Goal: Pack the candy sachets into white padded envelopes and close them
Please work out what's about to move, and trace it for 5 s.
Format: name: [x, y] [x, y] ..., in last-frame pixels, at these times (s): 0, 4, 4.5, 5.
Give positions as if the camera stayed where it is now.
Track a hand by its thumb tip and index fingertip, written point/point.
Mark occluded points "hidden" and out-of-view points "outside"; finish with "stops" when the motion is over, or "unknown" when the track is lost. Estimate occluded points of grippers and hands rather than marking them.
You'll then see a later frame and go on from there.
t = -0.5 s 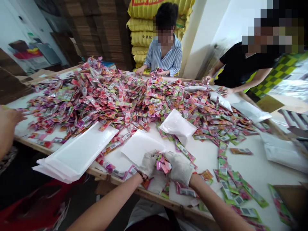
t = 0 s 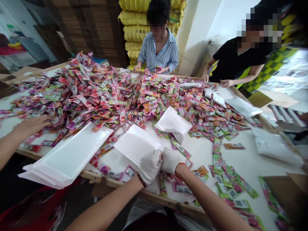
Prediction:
white padded envelope: [138, 147] [156, 145] [154, 144] [152, 153]
left hand: [160, 155]/[160, 156] [163, 141]/[165, 134] [161, 159]/[165, 158] [160, 148]/[161, 139]

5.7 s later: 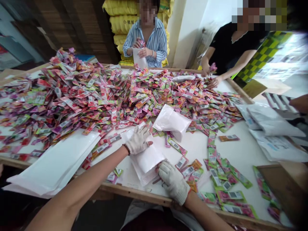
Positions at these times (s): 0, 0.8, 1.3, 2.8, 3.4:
white padded envelope: [143, 155] [143, 150] [143, 145] [225, 132] [225, 132]
left hand: [152, 144]/[152, 132] [151, 163]/[156, 151] [143, 175]/[149, 158] [150, 141]/[146, 130] [140, 141]/[137, 145]
right hand: [164, 181]/[156, 175] [157, 169]/[154, 169] [162, 168]/[154, 166] unknown

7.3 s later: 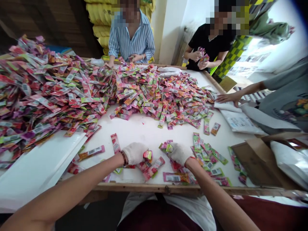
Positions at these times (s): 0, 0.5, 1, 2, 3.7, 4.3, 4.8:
bunch of candy sachets: [167, 148] [151, 171] [180, 152] [154, 143] hidden [155, 159] [153, 157]
handful of candy sachets: [147, 156] [142, 170] [121, 130] [133, 154] hidden hidden hidden
white padded envelope: hidden hidden hidden hidden [48, 165] [132, 140] [134, 135]
left hand: [144, 157]/[144, 156] [138, 168]/[141, 168] [122, 136]/[122, 132] [128, 157]/[131, 151] [24, 185]/[31, 178] [151, 150]/[153, 152] [150, 146]/[153, 148]
right hand: [168, 153]/[168, 151] [162, 175]/[155, 168] [185, 159]/[177, 149] [157, 147]/[157, 143] unknown

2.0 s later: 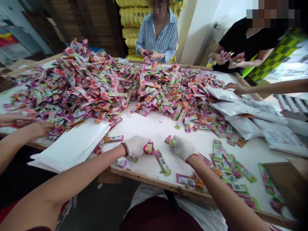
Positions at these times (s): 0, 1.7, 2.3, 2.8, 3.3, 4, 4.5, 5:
bunch of candy sachets: [170, 142] hidden [169, 157] [168, 155] [168, 153] [170, 151] [171, 146] [167, 144]
white padded envelope: hidden [82, 143] [149, 135] [151, 130] [151, 129] [151, 128] [149, 125] [146, 129]
left hand: [144, 149]/[147, 145] [67, 153]/[71, 149] [167, 148]/[168, 150] [166, 143]/[169, 146] [165, 140]/[167, 141] [166, 139]/[166, 140] [167, 142]/[167, 143] [166, 139]/[166, 143]

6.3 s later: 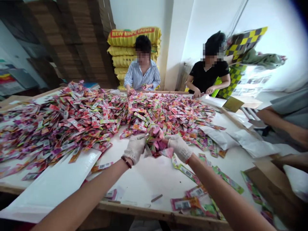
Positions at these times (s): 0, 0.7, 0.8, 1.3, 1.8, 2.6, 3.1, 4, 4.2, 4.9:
white padded envelope: [156, 148] [152, 133] [150, 135] [154, 161] [147, 167] [147, 163] [147, 155] [212, 112] stops
right hand: [160, 141]/[164, 145] [166, 124]/[171, 127] [166, 131]/[171, 135] [168, 173]/[166, 170] [154, 180]/[152, 176] [159, 208]/[149, 200] [161, 167]/[159, 169] [178, 134]/[182, 129] [164, 145]/[167, 140] [166, 165]/[171, 168]

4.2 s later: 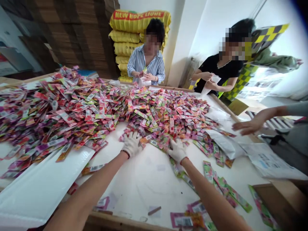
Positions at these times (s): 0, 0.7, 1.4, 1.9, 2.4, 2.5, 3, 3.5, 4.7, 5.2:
handful of candy sachets: hidden [150, 175] [166, 153] [174, 146] [177, 155] [181, 167] [175, 167] [170, 174] [148, 157] [155, 158]
handful of candy sachets: hidden [171, 176] [183, 159] [207, 164] [192, 162] [195, 162] [197, 163] [192, 170] [183, 219] [182, 204]
left hand: [145, 146]/[141, 138] [147, 176]/[145, 177] [172, 157]/[168, 155] [178, 157]/[175, 150] [175, 160]/[178, 157] [178, 174]/[180, 167] [173, 174]/[173, 169] [167, 173]/[165, 172] [153, 165]/[150, 159] [157, 167]/[155, 159]
right hand: [166, 150]/[169, 143] [168, 175]/[173, 178] [181, 157]/[183, 159] [202, 157]/[201, 159] [193, 168]/[192, 160] [194, 169]/[194, 158] [196, 168]/[194, 164] [192, 173]/[194, 169] [187, 225]/[185, 210] [187, 214]/[182, 205]

